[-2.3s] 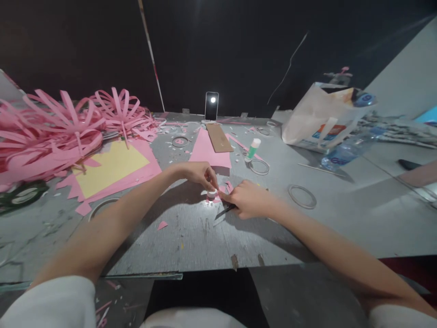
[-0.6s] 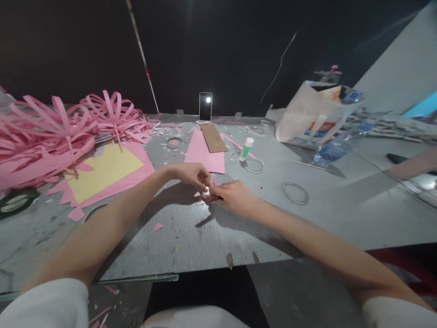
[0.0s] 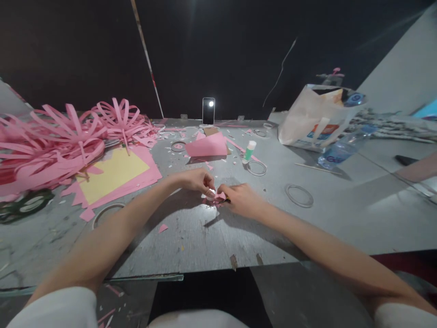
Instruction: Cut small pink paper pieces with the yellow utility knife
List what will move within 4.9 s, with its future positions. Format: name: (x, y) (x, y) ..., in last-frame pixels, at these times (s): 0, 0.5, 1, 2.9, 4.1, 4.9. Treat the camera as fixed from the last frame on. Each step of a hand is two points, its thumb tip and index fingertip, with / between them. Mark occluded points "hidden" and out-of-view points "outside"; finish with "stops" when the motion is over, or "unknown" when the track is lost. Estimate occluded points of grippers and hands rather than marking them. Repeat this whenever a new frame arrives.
yellow utility knife: (225, 200) (231, 206) (236, 204) hidden (225, 208) (242, 212)
right hand: (221, 200)/(220, 195) (235, 206)/(222, 205) (239, 205)/(227, 205) unknown

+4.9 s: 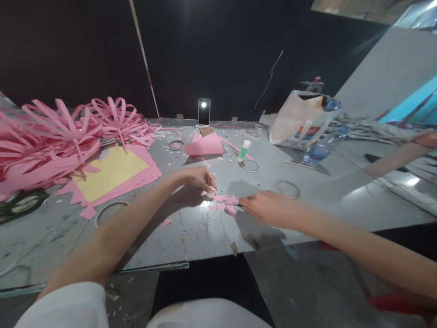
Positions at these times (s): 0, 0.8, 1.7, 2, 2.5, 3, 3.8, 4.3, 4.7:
yellow utility knife: (240, 205) (224, 194) (238, 189) (236, 180) (233, 175) (239, 174) (229, 200) (229, 199) (234, 193)
right hand: (253, 206)/(247, 207) (233, 193)/(231, 196) (244, 189)/(246, 190) (231, 186)/(230, 188) (228, 183)/(227, 187) (235, 177)/(235, 181) (228, 196)/(216, 196) (221, 206)/(224, 197) (222, 198)/(226, 197)

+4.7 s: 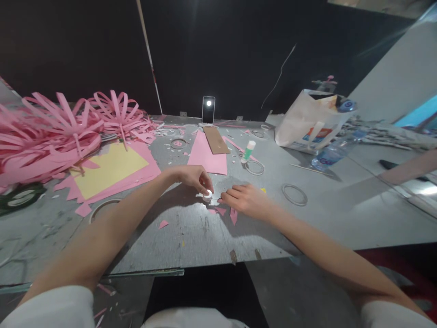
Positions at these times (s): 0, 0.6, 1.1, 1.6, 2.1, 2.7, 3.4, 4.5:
yellow utility knife: (236, 197) (237, 196) (230, 195) (237, 196) (238, 195) (233, 187) (231, 190) (235, 191)
small white cap: (208, 196) (208, 196) (208, 197) (207, 197) (207, 198) (208, 184) (212, 175) (212, 175)
small round pink paper piece: hidden hidden hidden hidden hidden (207, 196) (207, 196) (216, 183)
left hand: (208, 198)/(210, 195) (208, 197)/(210, 195) (208, 198)/(210, 196) (208, 198)/(210, 196) (207, 199)/(209, 196) (211, 184)/(211, 183) (210, 176)/(208, 176) (213, 180)/(211, 184)
right hand: (223, 201)/(227, 200) (224, 201)/(228, 202) (226, 199)/(233, 198) (220, 202)/(226, 202) (225, 200)/(234, 200) (228, 189)/(231, 191) (225, 191)/(231, 193) (221, 193)/(223, 187)

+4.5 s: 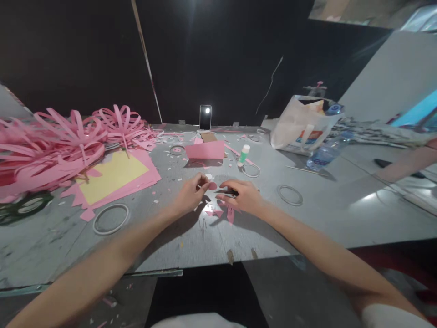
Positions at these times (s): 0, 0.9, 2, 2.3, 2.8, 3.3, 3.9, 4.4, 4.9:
small round pink paper piece: (212, 186) (218, 190) stops
left hand: (210, 183)/(208, 186) (218, 188)/(216, 192) (219, 189)/(219, 194) (220, 190)/(220, 194) (220, 191)/(219, 197) (218, 194)/(220, 199) (216, 194)/(218, 198) (215, 188)/(216, 192) (217, 190)/(218, 193)
right hand: (217, 195)/(220, 189) (223, 191)/(222, 194) (222, 195)/(221, 196) (223, 195)/(218, 190) (225, 194)/(220, 194) (226, 197)/(221, 197) (226, 197)/(223, 197) (226, 196)/(223, 196) (222, 195)/(222, 194)

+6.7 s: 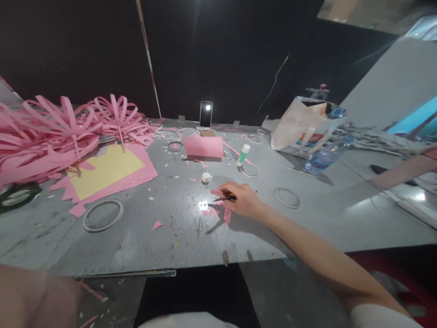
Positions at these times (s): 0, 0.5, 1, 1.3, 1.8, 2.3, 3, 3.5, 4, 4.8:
yellow utility knife: (229, 198) (230, 197) (228, 194) (224, 183) (218, 185) (219, 186) (222, 186) (222, 187) (230, 184) (240, 181)
small round pink paper piece: (215, 192) (216, 193) (215, 190) (213, 182) (211, 179) (205, 175) (197, 171) (202, 173) (197, 190) (206, 189)
right hand: (224, 197)/(223, 198) (224, 197)/(223, 198) (225, 196)/(222, 195) (224, 185)/(218, 184) (219, 184)/(213, 181) (223, 187)/(216, 185) (215, 184)/(210, 179) (212, 190)/(211, 185) (215, 190)/(210, 191) (216, 186)/(209, 188)

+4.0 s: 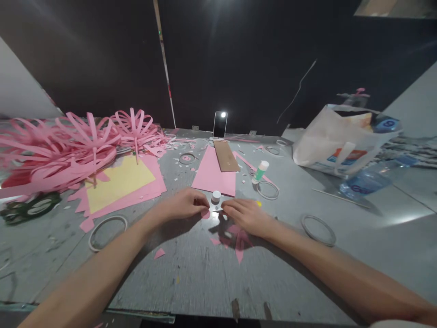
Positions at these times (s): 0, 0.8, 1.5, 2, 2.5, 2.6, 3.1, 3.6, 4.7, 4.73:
yellow utility knife: (243, 207) (256, 205) (256, 200) (256, 200) (256, 201) stops
small round pink paper piece: (206, 214) (216, 210) (218, 210) stops
left hand: (207, 208)/(209, 214) (218, 234)/(220, 222) (219, 234)/(221, 215) (219, 234)/(221, 214) (219, 233)/(221, 214) (219, 233)/(220, 214) (218, 233)/(221, 215) (219, 233)/(221, 215) (217, 229)/(223, 215) (217, 229)/(223, 214)

